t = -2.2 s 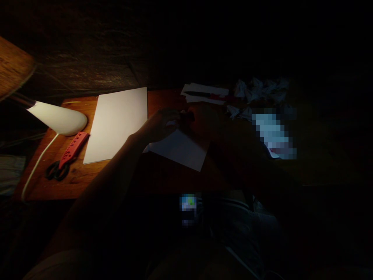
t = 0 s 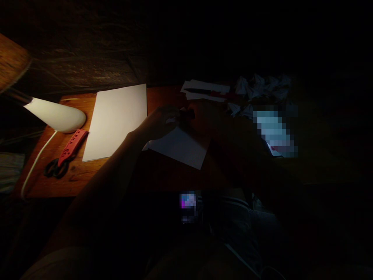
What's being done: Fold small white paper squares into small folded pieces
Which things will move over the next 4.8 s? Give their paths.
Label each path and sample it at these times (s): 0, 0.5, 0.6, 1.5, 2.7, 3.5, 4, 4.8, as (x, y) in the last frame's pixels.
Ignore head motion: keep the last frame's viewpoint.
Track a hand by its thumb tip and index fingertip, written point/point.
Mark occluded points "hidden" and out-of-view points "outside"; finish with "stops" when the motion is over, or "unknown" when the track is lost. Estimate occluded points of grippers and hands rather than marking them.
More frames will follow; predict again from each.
right hand: (185, 115)/(186, 117) (185, 115)/(186, 117) (185, 115)/(185, 117) (186, 119)/(185, 118) (192, 121)/(185, 124) (196, 115)/(187, 116) (195, 121)/(189, 124) (194, 119)/(188, 123)

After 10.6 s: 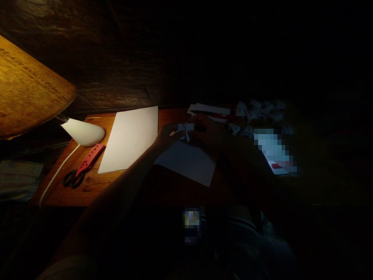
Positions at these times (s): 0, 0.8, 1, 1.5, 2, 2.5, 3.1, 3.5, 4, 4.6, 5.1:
small folded white paper: (186, 131) (187, 128) (188, 125) (192, 120) hidden hidden hidden hidden (184, 140) stops
left hand: (189, 131)/(183, 135) (189, 135)/(186, 132) (190, 135)/(186, 134) (188, 131)/(185, 123) (181, 134)/(183, 135) (179, 131)/(185, 129) (182, 136)/(186, 136) (181, 138)/(186, 139) unknown
right hand: (186, 134)/(189, 125) (182, 128)/(188, 131) (181, 127)/(190, 130) (188, 124)/(190, 123) (185, 140)/(185, 138) (186, 133)/(186, 134) (184, 143)/(187, 141) (186, 141)/(188, 141) (189, 147)/(190, 146) stops

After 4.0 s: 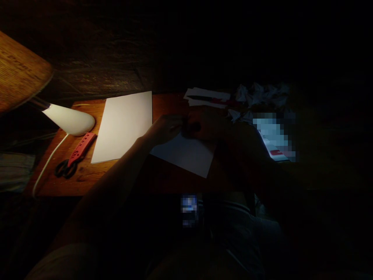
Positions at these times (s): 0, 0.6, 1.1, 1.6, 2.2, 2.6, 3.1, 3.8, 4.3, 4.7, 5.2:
small folded white paper: (180, 128) (180, 129) (180, 129) (176, 126) hidden hidden hidden hidden hidden (176, 122) (181, 118)
right hand: (185, 135)/(187, 134) (183, 135)/(185, 133) (185, 136)/(186, 133) (184, 117)/(184, 119) (181, 121)/(182, 121) (182, 126)/(180, 122) (182, 124)/(182, 122) (181, 127)/(184, 129) (181, 132)/(182, 131) (180, 130)/(183, 119) (183, 121)/(184, 121)

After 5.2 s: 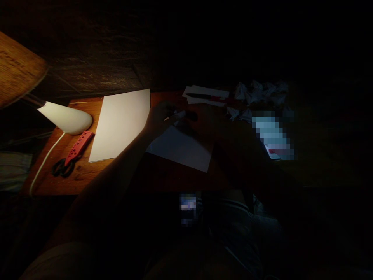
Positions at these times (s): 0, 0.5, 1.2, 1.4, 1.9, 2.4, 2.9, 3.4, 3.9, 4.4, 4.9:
small folded white paper: (179, 116) (178, 115) (178, 117) (178, 115) (178, 117) (178, 117) (179, 117) (178, 117) (180, 119) (181, 126) (180, 126)
left hand: (180, 116)/(176, 111) (180, 116)/(177, 108) (180, 113)/(172, 114) (182, 114)/(174, 110) (181, 114)/(173, 114) (181, 114)/(173, 113) (178, 112)/(173, 108) (176, 112)/(172, 110) (176, 112)/(174, 109) (181, 123)/(184, 123) (182, 126)/(185, 125)
right hand: (181, 119)/(183, 120) (182, 117)/(181, 116) (182, 118)/(183, 117) (182, 118)/(183, 117) (183, 118)/(183, 118) (182, 118)/(183, 118) (178, 117)/(181, 114) (177, 117)/(184, 119) (187, 120)/(187, 116) (187, 121)/(187, 117) (189, 123)/(187, 120)

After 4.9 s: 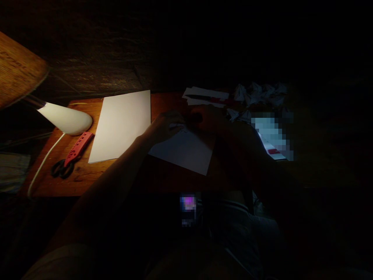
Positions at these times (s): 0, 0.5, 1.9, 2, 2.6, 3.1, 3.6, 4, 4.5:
right hand: (190, 124)/(187, 121) (190, 125)/(187, 125) (188, 124)/(186, 122) (188, 123)/(186, 123) (189, 125)/(188, 120) (186, 125)/(186, 120) (178, 122)/(187, 120) (176, 123)/(187, 120) (183, 124)/(187, 120)

